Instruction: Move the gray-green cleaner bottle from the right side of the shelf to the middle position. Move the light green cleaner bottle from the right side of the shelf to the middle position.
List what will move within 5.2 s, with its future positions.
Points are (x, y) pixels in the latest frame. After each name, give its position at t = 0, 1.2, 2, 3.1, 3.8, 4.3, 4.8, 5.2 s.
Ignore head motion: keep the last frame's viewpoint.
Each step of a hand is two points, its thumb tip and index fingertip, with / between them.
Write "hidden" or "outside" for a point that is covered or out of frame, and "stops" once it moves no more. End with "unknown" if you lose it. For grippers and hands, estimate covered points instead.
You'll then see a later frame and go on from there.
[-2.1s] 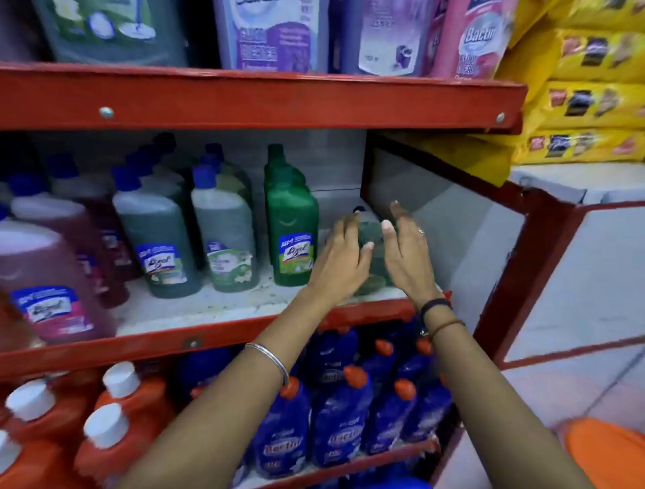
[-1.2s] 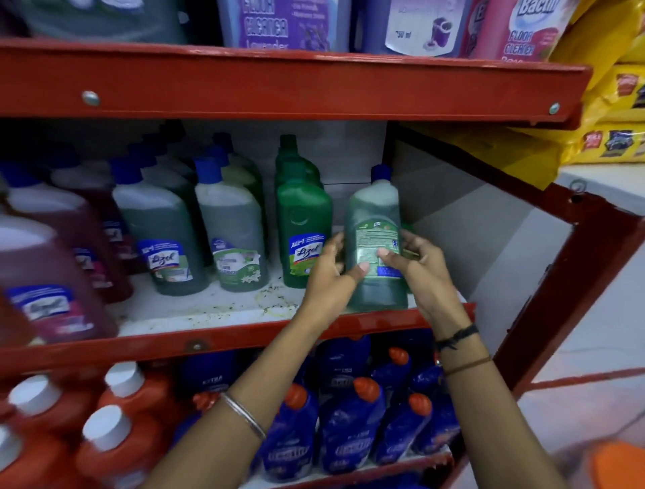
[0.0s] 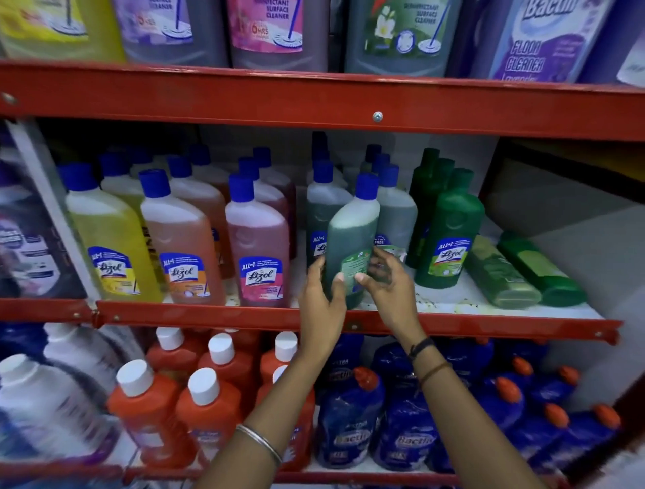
gray-green Lizol bottle with blue cap: (352, 242) (339, 246) stops
light green Bactin bottle with blue cap: (499, 272) (499, 272) (499, 269) (527, 254) (417, 250) (425, 248) (419, 250) (407, 249)
left hand: (339, 276)/(330, 255) (326, 302)/(309, 264) (502, 276)/(489, 272) (517, 306)/(502, 253) (409, 302)/(388, 258) (401, 318)/(410, 275) (394, 303)/(395, 262) (393, 309)/(376, 257)
right hand: (357, 274)/(369, 247) (358, 263)/(345, 269) (514, 263)/(513, 265) (531, 256)/(531, 246) (421, 269)/(429, 247) (428, 261)/(421, 249) (432, 258)/(432, 252) (433, 252)/(413, 249)

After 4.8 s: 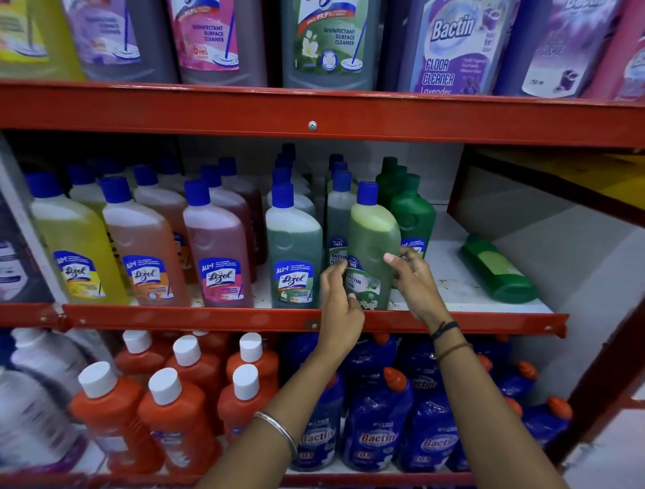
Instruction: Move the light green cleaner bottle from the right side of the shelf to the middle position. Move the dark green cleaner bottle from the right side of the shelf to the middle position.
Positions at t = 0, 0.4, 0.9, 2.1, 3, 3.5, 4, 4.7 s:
dark green Lizol bottle with green cap: (498, 269) (498, 269) (498, 269) (478, 245) (442, 246) (440, 251) (433, 252) (429, 251)
left hand: (348, 301)/(349, 261) (347, 306)/(330, 256) (422, 279)/(431, 252) (467, 292)/(450, 250) (437, 297)/(427, 280) (420, 297)/(412, 262) (411, 310)/(401, 262) (414, 320)/(401, 271)
right hand: (384, 257)/(384, 252) (380, 251)/(370, 250) (448, 244)/(441, 244) (478, 270)/(493, 248) (447, 262)/(435, 259) (449, 263)/(442, 255) (454, 281)/(449, 263) (447, 280)/(439, 270)

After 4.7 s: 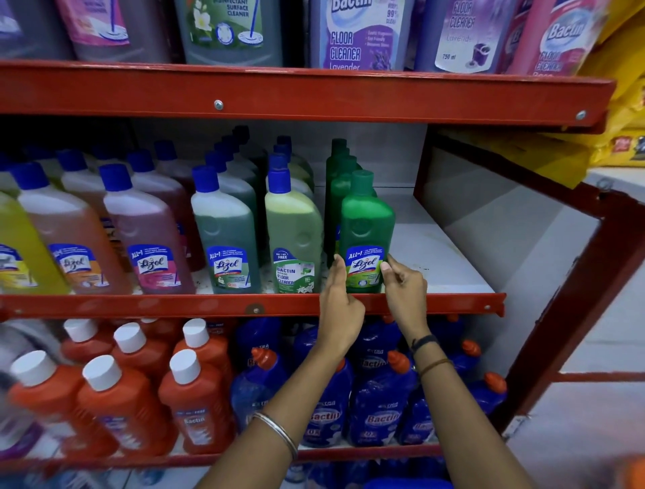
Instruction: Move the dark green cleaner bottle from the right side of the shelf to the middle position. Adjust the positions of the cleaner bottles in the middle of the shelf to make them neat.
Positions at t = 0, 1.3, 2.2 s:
left hand: (347, 303)/(337, 254) (284, 295)/(262, 244) (209, 291)/(193, 244)
right hand: (383, 263)/(379, 253) (314, 275)/(322, 248) (238, 283)/(256, 254)

